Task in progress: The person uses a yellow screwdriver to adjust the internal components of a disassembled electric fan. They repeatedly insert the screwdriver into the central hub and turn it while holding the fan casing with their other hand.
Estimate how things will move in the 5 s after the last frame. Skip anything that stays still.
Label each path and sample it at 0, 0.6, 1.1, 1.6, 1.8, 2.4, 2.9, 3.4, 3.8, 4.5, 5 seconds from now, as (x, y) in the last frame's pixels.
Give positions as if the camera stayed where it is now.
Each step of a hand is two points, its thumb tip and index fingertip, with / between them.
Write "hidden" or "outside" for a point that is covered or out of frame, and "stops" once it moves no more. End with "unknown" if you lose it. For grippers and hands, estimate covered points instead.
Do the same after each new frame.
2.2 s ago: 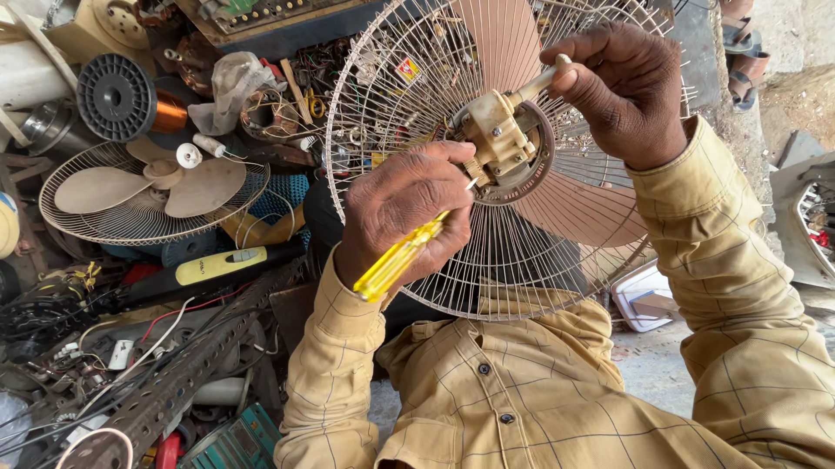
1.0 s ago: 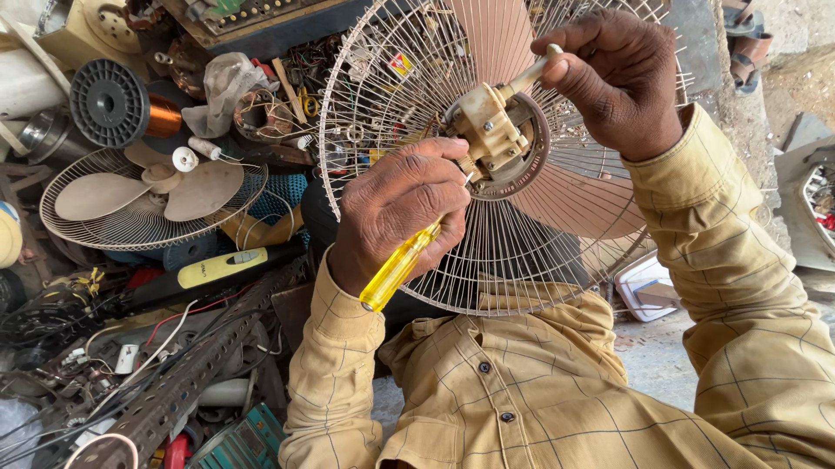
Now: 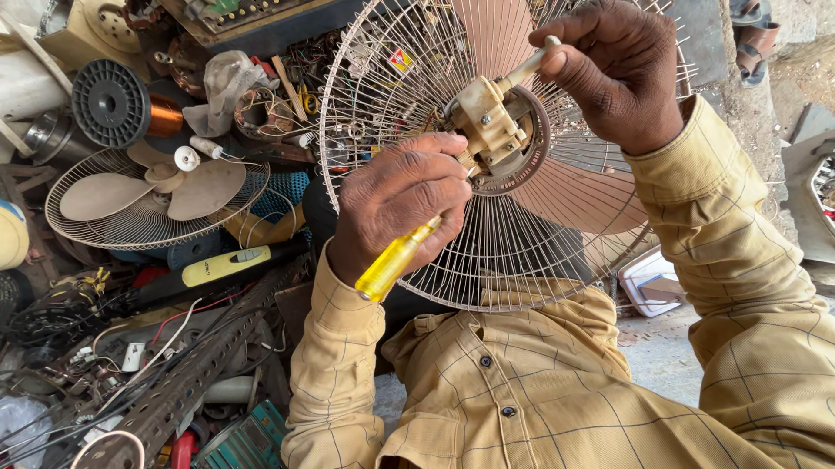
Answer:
yellow screwdriver: (407, 248) (415, 245) (393, 235) (355, 207) (420, 221) (363, 228) (409, 221) (366, 224) (387, 229) (365, 230) (355, 211)
electric fan with pink blades, wire cage and exposed motor: (496, 135) (496, 136) (494, 135) (495, 134) (493, 136) (493, 132) (493, 132) (494, 133) (487, 138) (477, 156) (470, 154)
left hand: (466, 194)/(462, 191) (475, 189)/(469, 187) (465, 185)/(452, 182) (425, 162)/(412, 134) (483, 177)/(443, 134) (381, 186)/(381, 125) (467, 169)/(439, 143) (417, 168)/(410, 160) (451, 181)/(441, 171) (441, 184)/(419, 176) (432, 177)/(409, 170)
right hand: (552, 62)/(546, 46) (554, 60)/(548, 48) (564, 41)/(551, 64) (566, 51)/(546, 54) (562, 44)/(553, 58) (565, 41)/(553, 50) (567, 48)/(556, 52) (558, 70)/(551, 57) (549, 65)/(544, 57) (528, 76)/(524, 54) (508, 72)/(512, 72)

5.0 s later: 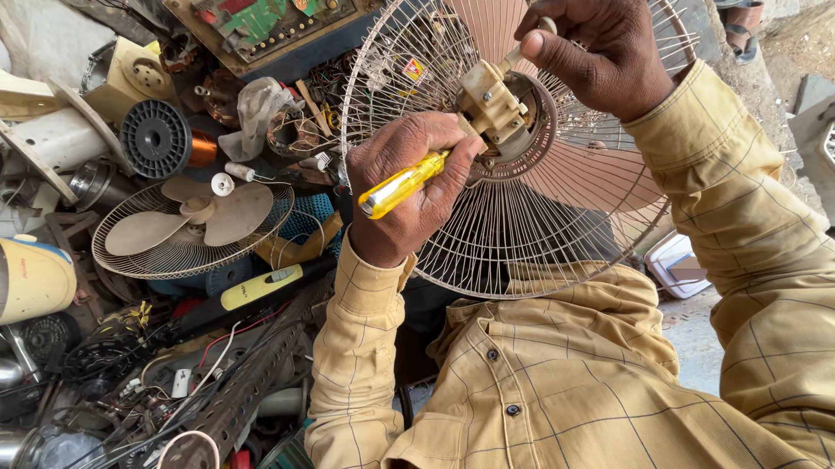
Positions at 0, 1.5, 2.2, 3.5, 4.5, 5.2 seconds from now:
yellow screwdriver: (412, 179) (414, 189) (394, 204) (450, 206) (447, 212) (446, 221)
left hand: (478, 139)/(458, 135) (447, 151)/(430, 150) (460, 160)/(444, 148) (467, 176)/(473, 161) (488, 167)/(471, 164) (493, 173)/(476, 171)
right hand: (528, 49)/(530, 52) (526, 56)/(522, 55) (567, 33)/(545, 48) (599, 26)/(573, 38) (584, 43)/(562, 43) (571, 41)/(555, 48)

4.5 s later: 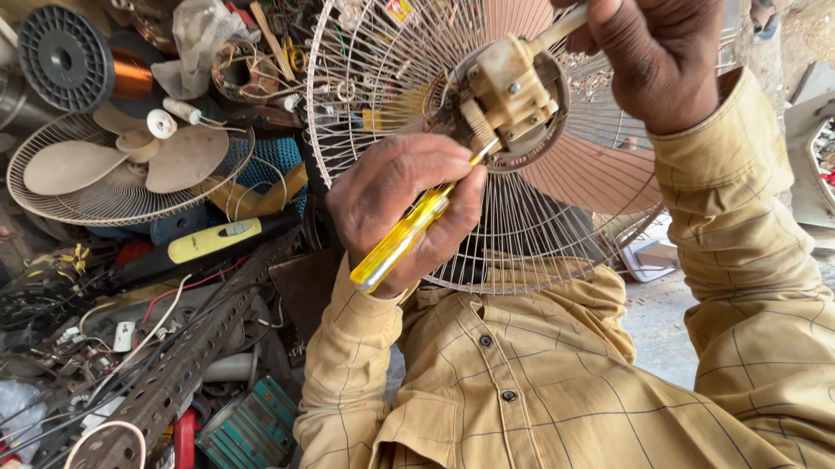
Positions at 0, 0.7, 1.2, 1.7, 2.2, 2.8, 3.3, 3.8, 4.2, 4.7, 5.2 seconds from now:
yellow screwdriver: (416, 224) (413, 236) (423, 235) (396, 239) (399, 233) (392, 231) (407, 229) (422, 217) (416, 204) (415, 210) (378, 206)
left hand: (472, 172)/(451, 169) (477, 181)/(456, 179) (483, 174)/(463, 176) (455, 175)/(435, 176) (467, 171)/(450, 173) (449, 172)/(429, 170) (465, 172)/(445, 173) (480, 160)/(457, 162) (476, 148)/(457, 151) (472, 155)/(454, 158) (441, 152)/(423, 155)
right hand: (612, 15)/(585, 9) (597, 10)/(575, 14) (597, 17)/(575, 17) (590, 5)/(566, 10) (595, 18)/(586, 13) (598, 4)/outside (595, 1)/outside outside/(574, 2) outside outside outside

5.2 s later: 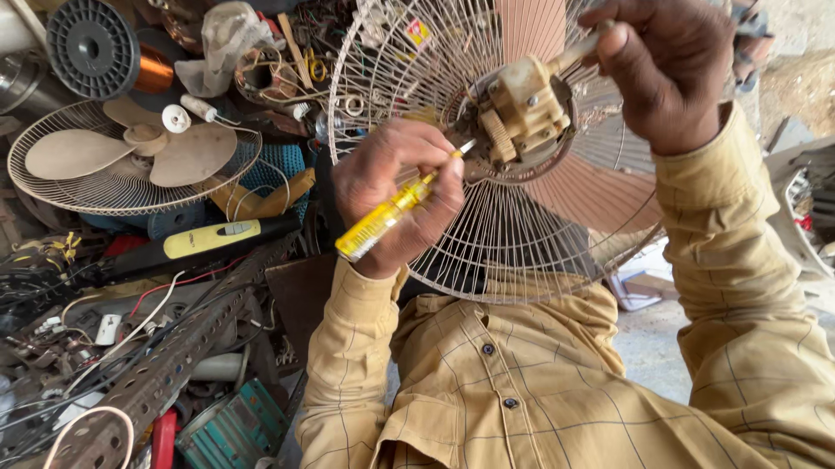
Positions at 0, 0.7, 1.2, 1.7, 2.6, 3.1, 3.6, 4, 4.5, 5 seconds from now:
yellow screwdriver: (397, 207) (412, 205) (390, 207) (397, 176) (423, 168) (425, 179) (395, 191) (398, 189) (381, 190) (404, 199)
left hand: (461, 161)/(443, 163) (479, 156)/(458, 161) (460, 150)/(442, 152) (467, 142)/(451, 143) (490, 141)/(474, 143) (496, 139)/(476, 144) (468, 141)/(449, 142) (464, 154)/(448, 151) (449, 154)/(434, 155) (458, 160)/(451, 119)
right hand: (616, 37)/(596, 33) (607, 35)/(590, 32) (630, 29)/(610, 38) (635, 34)/(615, 32) (638, 25)/(599, 30) (640, 30)/(607, 22) (635, 19)/(616, 43) (605, 23)/(603, 45) (609, 15)/(602, 47) (609, 26)/(593, 59)

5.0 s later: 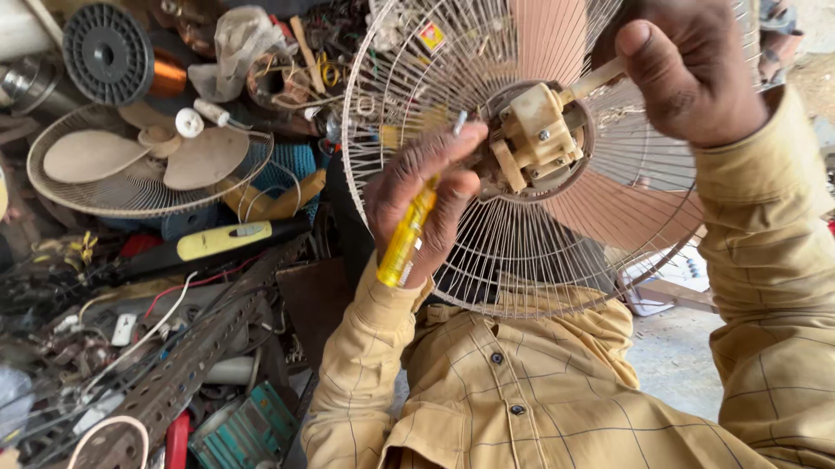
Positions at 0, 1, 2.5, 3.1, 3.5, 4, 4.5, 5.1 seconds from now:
yellow screwdriver: (416, 218) (409, 224) (441, 241) (407, 236) (411, 243) (415, 247) (430, 247) (434, 248)
electric fan with pink blades, wire cage and exposed motor: (535, 141) (551, 145) (542, 146) (543, 146) (542, 144) (539, 144) stops
left hand: (472, 179)/(465, 138) (448, 190)/(436, 127) (510, 203)/(492, 196) (487, 192)/(469, 184) (491, 192)/(471, 188) (493, 197)/(476, 195) (501, 202)/(482, 201) (502, 200)/(483, 196)
right hand: (629, 42)/(611, 72) (686, 32)/(633, 62) (631, 57)/(615, 84) (630, 59)/(614, 84) (628, 58)/(610, 84) (628, 61)/(608, 83) (619, 59)/(607, 79) (618, 62)/(608, 79)

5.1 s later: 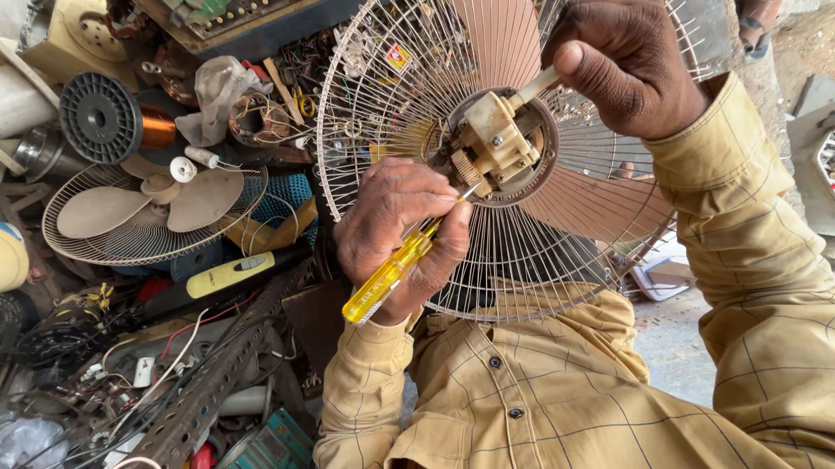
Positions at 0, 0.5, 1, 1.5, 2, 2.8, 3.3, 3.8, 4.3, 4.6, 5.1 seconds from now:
yellow screwdriver: (404, 261) (406, 266) (408, 263) (406, 264) (385, 280) (388, 274) (391, 285) (404, 279) (413, 264) (383, 270) (381, 264)
left hand: (466, 206)/(445, 205) (467, 204)/(447, 205) (473, 207)/(452, 206) (468, 207)/(447, 206) (450, 214)/(428, 210) (451, 208)/(429, 210) (453, 217)/(430, 220) (466, 219)/(446, 221) (467, 206)/(448, 208) (445, 206)/(424, 205) (435, 213)/(418, 208)
right hand: (562, 56)/(561, 73) (555, 56)/(559, 77) (555, 59)/(559, 76) (556, 58)/(559, 77) (554, 60)/(558, 78) (558, 60)/(553, 73) (554, 61)/(554, 78) (554, 60)/(564, 80) (555, 65)/(563, 80) (555, 63)/(561, 79) (542, 70)/(552, 84)

